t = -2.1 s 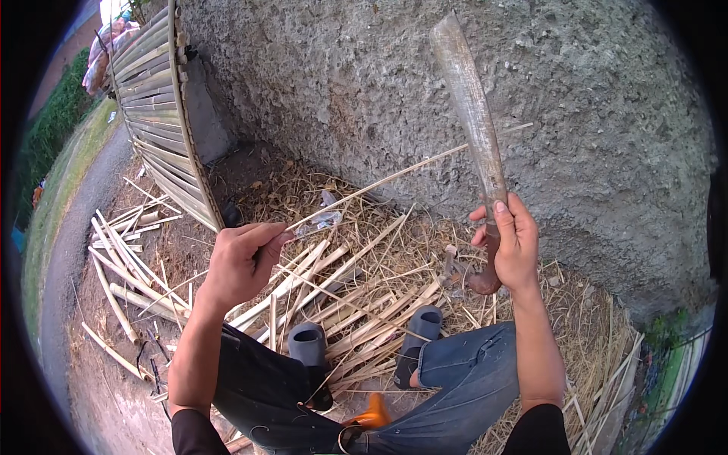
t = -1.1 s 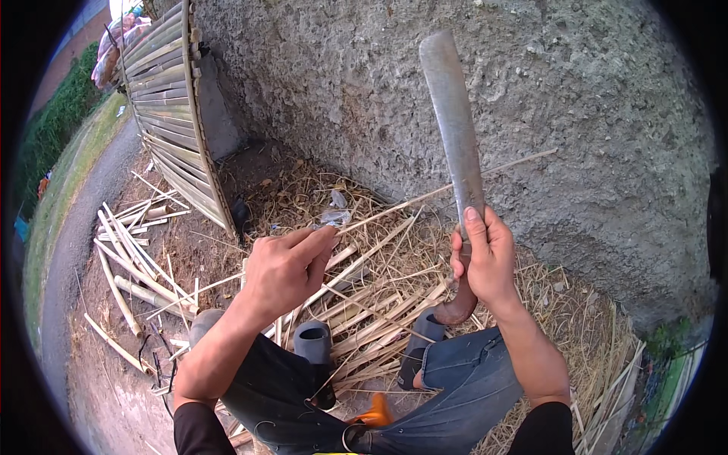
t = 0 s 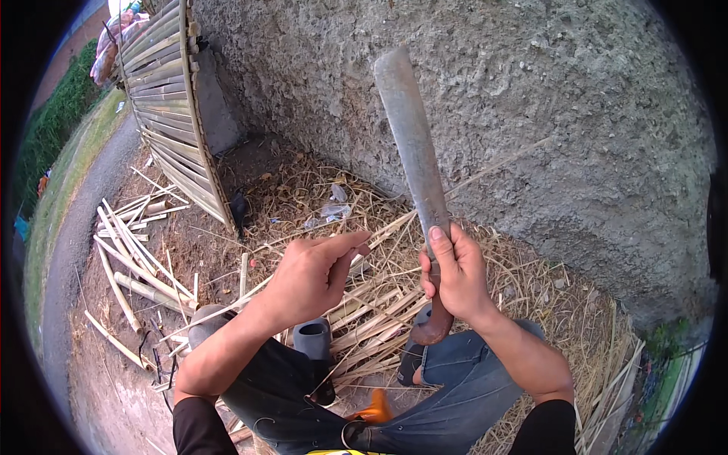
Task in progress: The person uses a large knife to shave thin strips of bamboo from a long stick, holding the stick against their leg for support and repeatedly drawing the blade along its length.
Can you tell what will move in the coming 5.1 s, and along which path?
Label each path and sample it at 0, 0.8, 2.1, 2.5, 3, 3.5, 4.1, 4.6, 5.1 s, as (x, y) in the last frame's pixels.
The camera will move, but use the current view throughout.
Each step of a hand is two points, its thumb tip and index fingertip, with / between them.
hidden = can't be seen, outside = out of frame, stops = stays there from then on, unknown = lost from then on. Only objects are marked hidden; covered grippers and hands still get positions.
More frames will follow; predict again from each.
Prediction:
large knife with curved wooden handle: (429, 198) (485, 163) (402, 213) (428, 193) (412, 198) (432, 176) (416, 196) (391, 200) (447, 170)
long thin bamboo stick: (371, 240) (367, 211) (362, 233) (359, 233) (366, 237) (353, 224) (357, 230) (371, 230) (362, 235)
left hand: (347, 249)/(366, 231) (322, 238)/(331, 234) (343, 242)/(350, 233) (333, 245)/(344, 234) (357, 247)/(360, 237) (339, 239)/(338, 230) (343, 239)/(345, 234) (350, 240)/(351, 248) (349, 242)/(354, 264)
right hand: (430, 230)/(423, 249) (480, 201)/(474, 214) (422, 247)/(416, 267) (444, 228)/(430, 246) (426, 244)/(417, 264) (442, 227)/(429, 245) (426, 240)/(413, 256) (415, 247)/(406, 263) (447, 226)/(431, 242)

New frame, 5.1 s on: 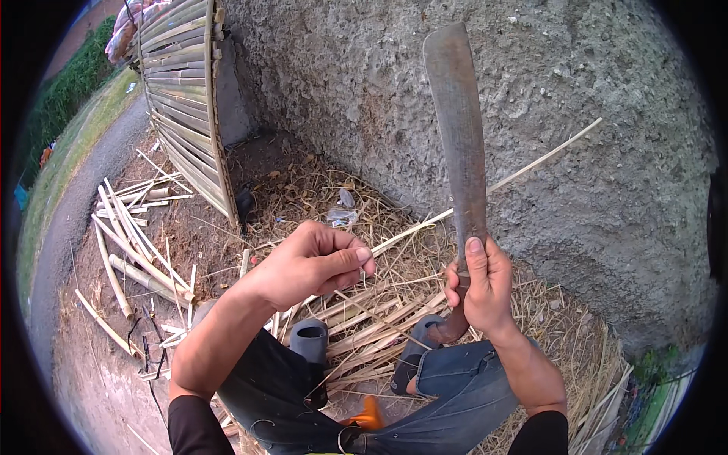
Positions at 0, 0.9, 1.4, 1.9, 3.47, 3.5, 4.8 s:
large knife with curved wooden handle: (469, 188) (559, 182) (561, 189) (420, 213) (540, 172) (541, 174) (402, 221)
long thin bamboo stick: (384, 245) (396, 246) (396, 242) (397, 238) (383, 252) (381, 255) (358, 248)
left hand: (371, 250)/(373, 272) (341, 266)/(342, 284) (333, 264)/(336, 280) (339, 260)/(341, 278) (327, 272)/(322, 293) (329, 272)/(325, 293) (350, 257)/(349, 257)
right hand: (465, 242)/(447, 256) (555, 205)/(537, 220) (555, 206)/(538, 220) (456, 260)/(443, 267) (524, 202)/(502, 213) (527, 201)/(505, 211) (414, 255)/(407, 274)

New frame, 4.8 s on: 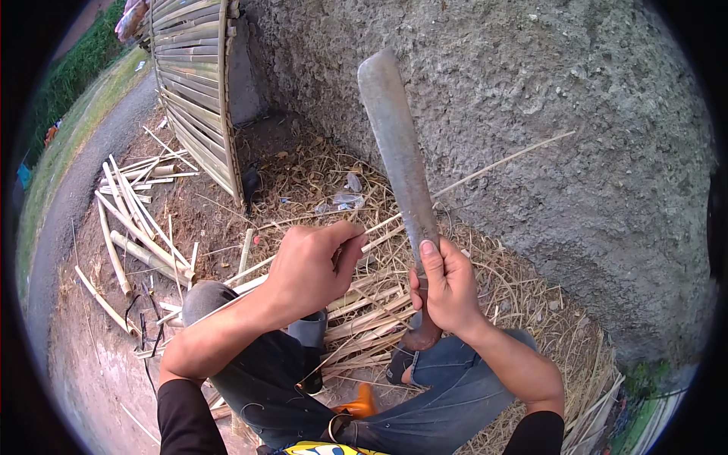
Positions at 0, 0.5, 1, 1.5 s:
large knife with curved wooden handle: (416, 207) (402, 209) (532, 202) (524, 203)
long thin bamboo stick: (370, 231) (367, 231) (367, 257) (394, 264)
left hand: (361, 239)/(360, 240) (355, 240)/(354, 236) (350, 263)/(346, 263) (376, 271)/(372, 273)
right hand: (426, 242)/(417, 261) (423, 246)/(415, 263) (501, 205)/(511, 203) (488, 214)/(496, 209)

